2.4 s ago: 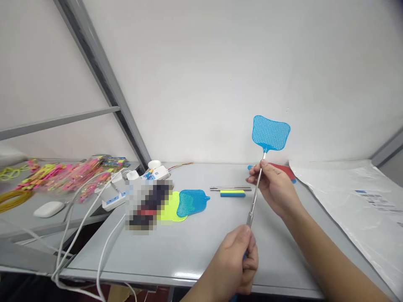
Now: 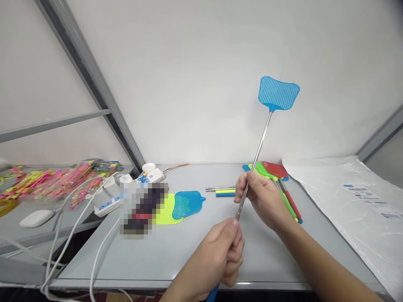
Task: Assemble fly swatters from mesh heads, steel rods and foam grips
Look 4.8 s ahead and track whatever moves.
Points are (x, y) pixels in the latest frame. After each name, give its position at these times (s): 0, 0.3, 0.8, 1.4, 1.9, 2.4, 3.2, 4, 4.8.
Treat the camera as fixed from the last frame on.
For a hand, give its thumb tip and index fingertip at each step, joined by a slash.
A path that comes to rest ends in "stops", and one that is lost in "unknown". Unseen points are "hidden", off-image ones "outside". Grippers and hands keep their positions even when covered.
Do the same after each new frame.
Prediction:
blue telescopic fly swatter: (251, 174) (271, 176) (276, 188) (292, 194) (300, 193) (300, 188) (316, 191) (297, 228) (261, 223)
left hand: (235, 218)/(236, 243) (244, 232)/(242, 259) (227, 252)/(221, 286) (230, 251)/(221, 275) (226, 243)/(217, 258) (223, 236)/(215, 243) (195, 231)/(193, 235) (149, 211)/(155, 204) (145, 216)/(160, 210)
right hand: (248, 174)/(241, 191) (267, 170)/(264, 193) (264, 191)/(260, 211) (288, 188)/(277, 211) (280, 186)/(275, 210) (259, 191)/(252, 214) (280, 182)/(279, 201) (254, 206)/(249, 218) (307, 201)/(302, 222)

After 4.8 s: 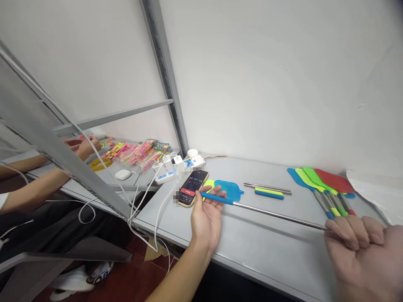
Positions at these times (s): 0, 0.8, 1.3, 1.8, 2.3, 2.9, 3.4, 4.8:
blue telescopic fly swatter: (326, 228) (324, 220) (337, 224) (395, 235) outside outside (362, 228) (328, 233)
left hand: (199, 189)/(209, 188) (212, 193)/(210, 207) (220, 186)/(223, 205) (231, 198)/(235, 221) (244, 203)/(250, 227) (238, 200)/(244, 221) (231, 205)/(230, 214) (236, 210)/(238, 217)

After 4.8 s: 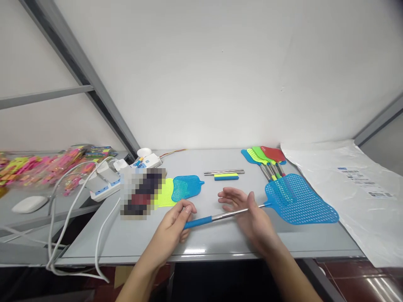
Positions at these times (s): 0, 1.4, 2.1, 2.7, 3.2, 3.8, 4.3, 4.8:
blue telescopic fly swatter: (261, 206) (251, 163) (285, 155) (277, 159) (278, 159) (274, 161) stops
telescopic steel rod: (224, 171) (224, 171) (224, 171) (224, 171) (224, 171) (224, 171) (219, 170) (235, 142)
left hand: (191, 208)/(194, 214) (252, 194)/(256, 199) (260, 174)/(261, 183) (257, 178)/(259, 185) (257, 179)/(258, 186) (217, 181)/(219, 179) (216, 186)/(218, 180) (215, 189)/(217, 187)
right hand: (253, 188)/(229, 189) (245, 179)/(241, 174) (286, 165)/(287, 162) (279, 168)/(278, 167) (279, 167)/(280, 166) (239, 168)/(240, 172) (217, 169)/(218, 171) (231, 147)/(233, 145)

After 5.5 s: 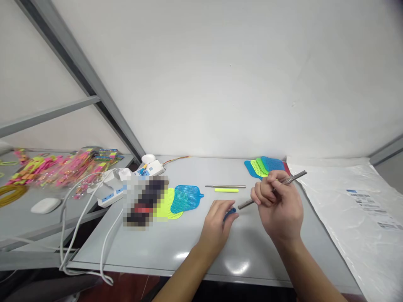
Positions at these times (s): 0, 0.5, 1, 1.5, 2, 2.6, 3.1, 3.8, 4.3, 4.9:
blue mesh swatter head: (186, 198) (186, 198) (186, 198) (186, 198) (186, 198) (186, 198) (186, 198) (186, 198) (186, 198) (178, 198)
telescopic steel rod: (272, 190) (253, 192) (239, 195) (237, 202) (212, 213) (224, 201) (220, 193) (196, 196) (159, 210) (152, 216)
blue foam grip: (230, 212) (231, 213) (230, 211) (211, 220) (202, 224) (213, 216) (210, 212) (193, 222) (163, 244) (160, 249)
left hand: (234, 214)/(237, 203) (230, 216)/(237, 216) (230, 215)/(235, 210) (190, 196)/(214, 199) (186, 197)/(206, 203) (205, 198)/(219, 212) (201, 230)/(199, 236) (191, 245)/(186, 254) (155, 216)/(167, 226) (150, 218)/(161, 240)
right hand: (272, 180)/(272, 182) (242, 186)/(239, 192) (233, 189)/(228, 191) (252, 173)/(247, 197) (216, 189)/(217, 212) (228, 172)/(225, 191) (220, 161)/(220, 176) (186, 165)/(190, 178) (164, 197)/(167, 182) (173, 205)/(168, 201)

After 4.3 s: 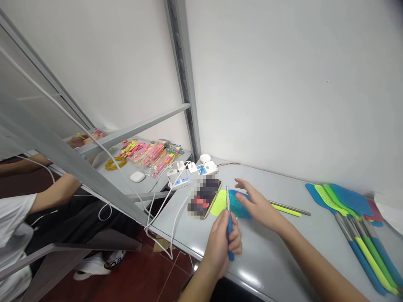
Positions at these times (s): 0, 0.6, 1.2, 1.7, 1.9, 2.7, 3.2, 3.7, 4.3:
blue mesh swatter head: (239, 204) (237, 198) (328, 169) (343, 174) (346, 174) (340, 177) (322, 178) (319, 175) (316, 176)
telescopic steel rod: (228, 204) (220, 207) (301, 200) (313, 206) (313, 206) (305, 210) (300, 208) stops
blue foam grip: (230, 237) (226, 240) (289, 231) (303, 234) (302, 236) hidden hidden (297, 243) (297, 246)
left hand: (226, 208)/(235, 222) (219, 208)/(228, 232) (303, 205)/(302, 215) (313, 203)/(314, 221) (315, 205)/(315, 222) (314, 213)/(307, 221) (309, 209)/(305, 222) (307, 206)/(308, 223) (305, 203)/(306, 221)
right hand: (237, 194)/(234, 180) (238, 204)/(230, 198) (366, 165)/(348, 165) (389, 173)/(368, 175) (393, 175)/(374, 179) (379, 178)/(362, 179) (353, 175)/(340, 177) (320, 182)/(313, 183) (317, 182)/(311, 184)

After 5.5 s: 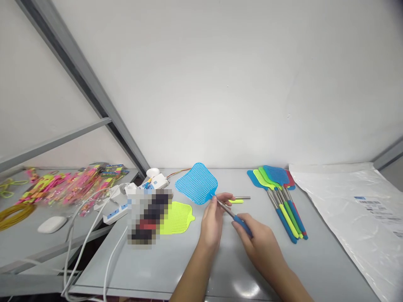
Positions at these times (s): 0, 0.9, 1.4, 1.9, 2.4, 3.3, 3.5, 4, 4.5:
blue mesh swatter head: (198, 184) (195, 188) (167, 182) (145, 166) (137, 147) (119, 141) (121, 143) (107, 137) (118, 132)
telescopic steel rod: (226, 210) (230, 216) (212, 211) (203, 202) (199, 189) (199, 189) (201, 189) (192, 184) (201, 180)
blue foam grip: (243, 226) (252, 231) hidden hidden hidden hidden hidden hidden hidden
left hand: (215, 195)/(231, 196) (215, 201)/(230, 208) (188, 192)/(200, 196) (189, 190)/(201, 199) (219, 199)/(232, 208) (196, 182)/(205, 191) (196, 181)/(206, 190) (213, 191)/(224, 200) (216, 183)/(227, 187)
right hand: (237, 225)/(235, 223) (240, 228)/(238, 227) (239, 230)/(240, 242) (238, 226)/(240, 237) (241, 220)/(241, 231) (263, 231)/(264, 239) (267, 230)/(268, 233) (264, 226)/(264, 229) (286, 231)/(285, 233)

